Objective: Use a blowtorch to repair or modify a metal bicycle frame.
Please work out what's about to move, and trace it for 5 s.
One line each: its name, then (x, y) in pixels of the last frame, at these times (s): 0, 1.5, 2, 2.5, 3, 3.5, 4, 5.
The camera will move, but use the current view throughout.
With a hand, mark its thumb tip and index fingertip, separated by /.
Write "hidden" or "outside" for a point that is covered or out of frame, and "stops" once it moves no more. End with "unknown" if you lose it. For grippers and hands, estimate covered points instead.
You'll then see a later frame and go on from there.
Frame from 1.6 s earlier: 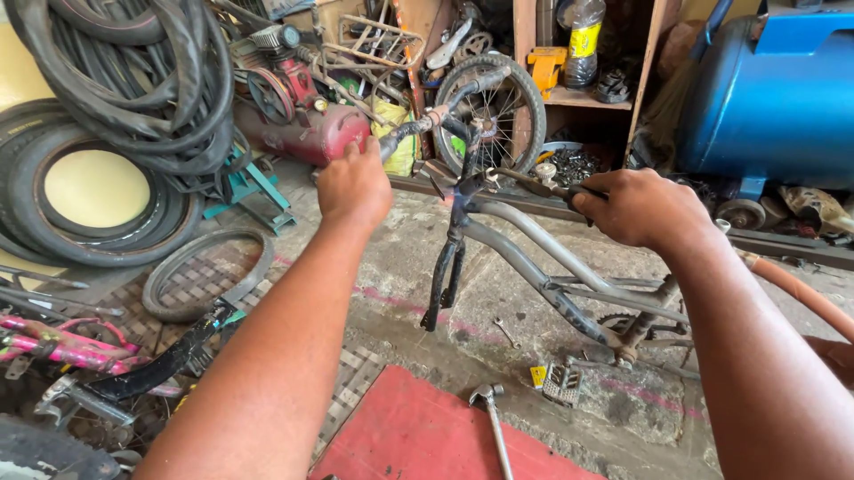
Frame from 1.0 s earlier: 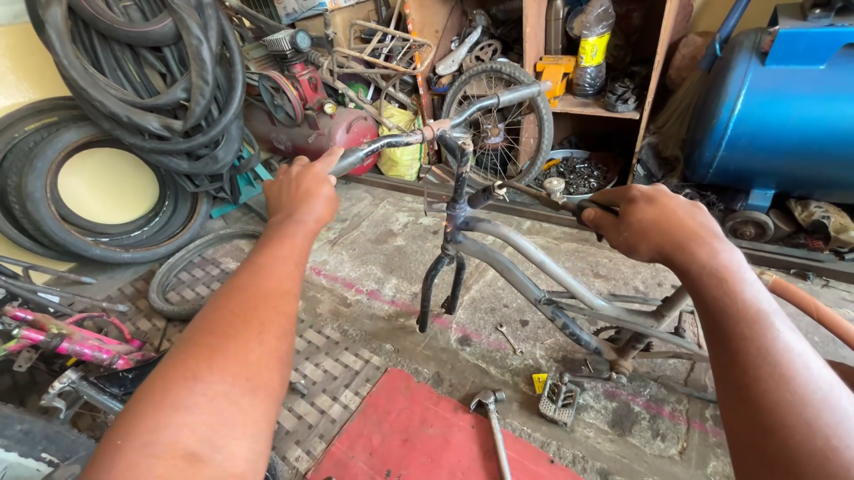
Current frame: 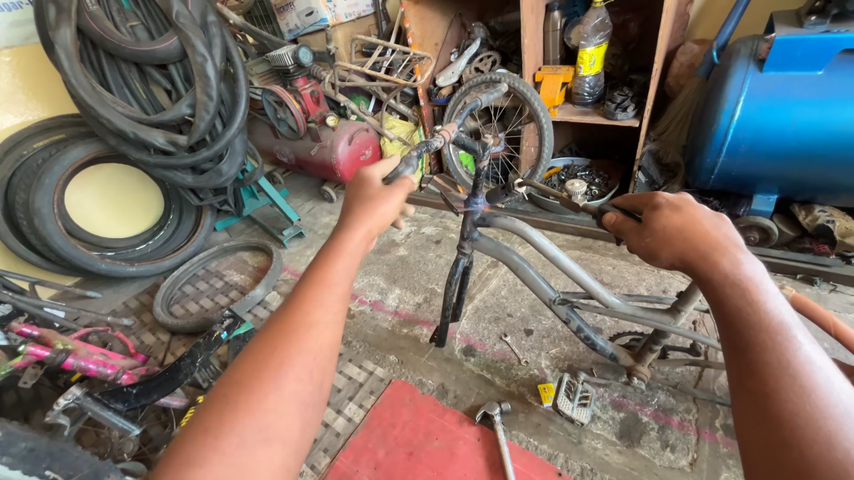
gas blowtorch with black handle: (582, 204) (563, 215) (562, 217) (565, 218) (563, 218) (559, 218) (559, 218) (566, 222)
bicycle frame with handlebar and fork: (474, 209) (459, 215) (462, 216) (461, 218) (462, 219) (462, 219) (458, 224) (449, 226)
left hand: (412, 189)/(406, 168) (402, 187)/(382, 164) (398, 189)/(380, 168) (396, 191)/(378, 171) (399, 191)/(380, 172) (354, 184)/(344, 172) (355, 186)/(354, 183) (390, 204)/(392, 213)
right hand: (604, 221)/(614, 207) (584, 232)/(599, 216) (581, 234)/(595, 217) (584, 236)/(598, 216) (581, 235)/(594, 217) (577, 235)/(589, 215) (579, 235)/(588, 219) (589, 240)/(604, 224)

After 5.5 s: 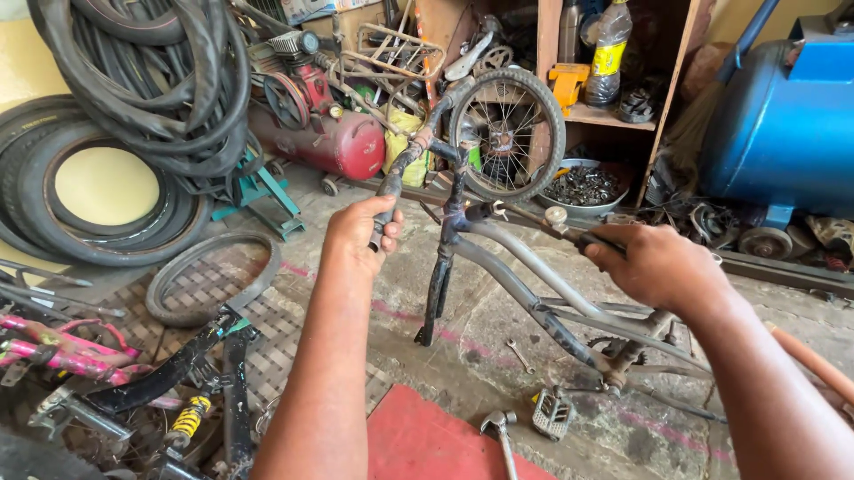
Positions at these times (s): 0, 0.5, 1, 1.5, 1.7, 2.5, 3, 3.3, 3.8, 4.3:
gas blowtorch with black handle: (562, 231) (556, 233) (554, 233) (555, 234) (556, 234) (559, 234) (558, 233) (561, 231) (558, 251) (563, 286)
bicycle frame with handlebar and fork: (454, 221) (458, 225) (454, 235) (454, 239) (455, 239) (457, 233) stops
left hand: (392, 197)/(391, 204) (371, 190)/(374, 176) (381, 199)/(375, 192) (343, 193)/(349, 197) (370, 213)/(360, 194) (420, 213)/(392, 182) (400, 193)/(385, 192) (399, 192)/(385, 190) (572, 267)/(578, 283) (573, 289)/(586, 302)
right hand: (586, 248)/(597, 231) (577, 251)/(584, 235) (578, 253)/(585, 239) (580, 250)/(585, 234) (581, 251)/(586, 236) (582, 250)/(586, 234) (584, 251)/(592, 236) (585, 249)/(592, 231) (585, 266)/(595, 244) (583, 289)/(581, 267)

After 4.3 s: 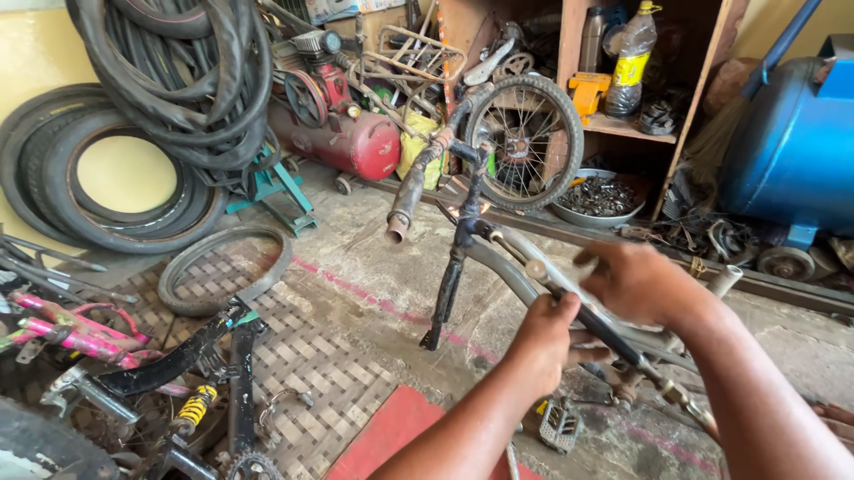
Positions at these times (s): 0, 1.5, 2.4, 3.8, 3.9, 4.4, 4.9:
gas blowtorch with black handle: (560, 291) (514, 286) (513, 288) (511, 288) (512, 288) (512, 289) (530, 314)
left hand: (570, 294)/(583, 307) (549, 319)/(548, 306) (550, 318)/(552, 309) (546, 316)/(551, 310) (547, 317)/(550, 312) (545, 314)/(549, 311) (539, 321)/(548, 321)
right hand: (579, 293)/(579, 273) (506, 300)/(502, 279) (506, 302)/(508, 277) (503, 301)/(513, 279) (503, 302)/(514, 279) (502, 305)/(519, 280) (569, 299)/(577, 296)

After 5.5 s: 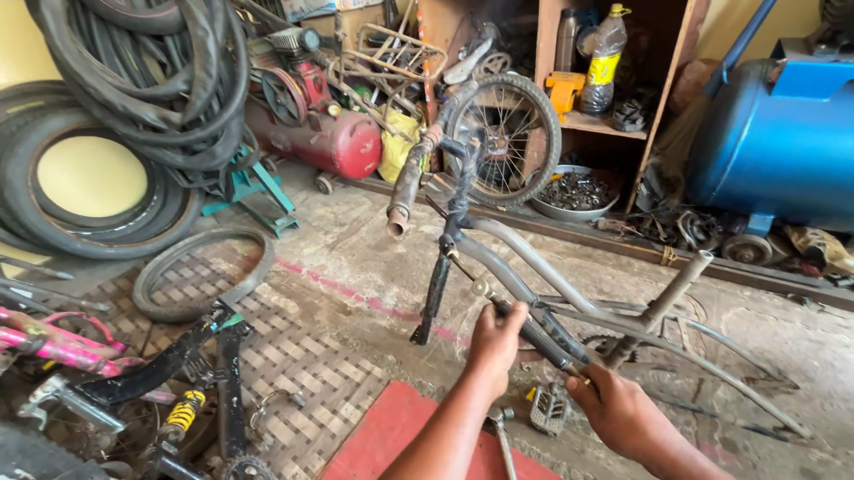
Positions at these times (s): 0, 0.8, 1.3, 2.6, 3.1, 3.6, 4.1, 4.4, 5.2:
gas blowtorch with black handle: (500, 305) (509, 308) (507, 312) (499, 326) (495, 329) (493, 333) (490, 334) stops
left hand: (520, 307)/(516, 306) (536, 315)/(531, 312) (530, 323)/(527, 314) (513, 316)/(518, 323) (531, 325)/(512, 329) (520, 331)/(515, 335) (516, 333)/(514, 339) stops
right hand: (570, 380)/(585, 388) (570, 393)/(587, 397) (567, 403)/(581, 403) (549, 410)/(561, 399) (552, 412)/(564, 404) (544, 419)/(554, 412) (540, 421)/(547, 412) (538, 423)/(545, 421) (535, 419)/(543, 423)

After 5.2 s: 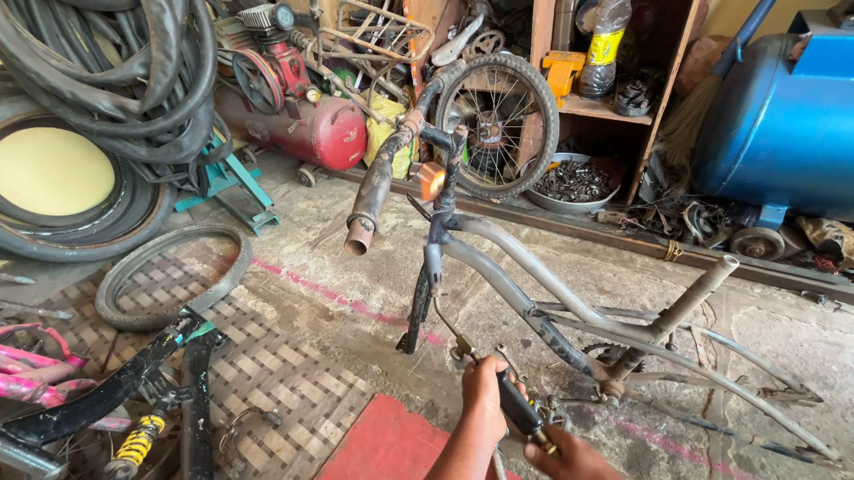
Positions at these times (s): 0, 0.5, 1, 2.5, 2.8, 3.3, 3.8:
left hand: (502, 360)/(499, 364) (512, 356)/(506, 360) (510, 364)/(504, 361) (508, 363)/(499, 362) (508, 362)/(499, 362) (508, 361)/(499, 361) (438, 343)/(443, 351)
right hand: (528, 452)/(537, 454) (505, 395)/(520, 381) (500, 378)/(517, 379) (502, 375)/(516, 378) (503, 373)/(517, 378) (502, 373)/(516, 376) (487, 389)/(515, 380)

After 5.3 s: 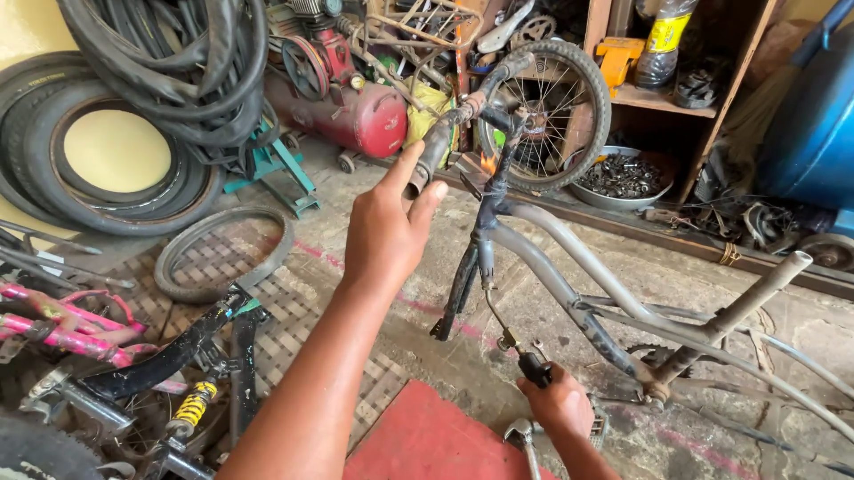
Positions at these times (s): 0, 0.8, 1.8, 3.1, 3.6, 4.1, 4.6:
gas blowtorch with black handle: (518, 349) (523, 331) (521, 337) stops
left hand: (444, 185)/(418, 140) (440, 153)/(416, 115) (405, 159)/(386, 124) (419, 164)/(400, 128) (417, 164)/(397, 129) (407, 163)/(386, 136) (424, 172)/(400, 137)
right hand: (520, 382)/(542, 371) (523, 362)/(547, 358) (523, 368)/(546, 359) stops

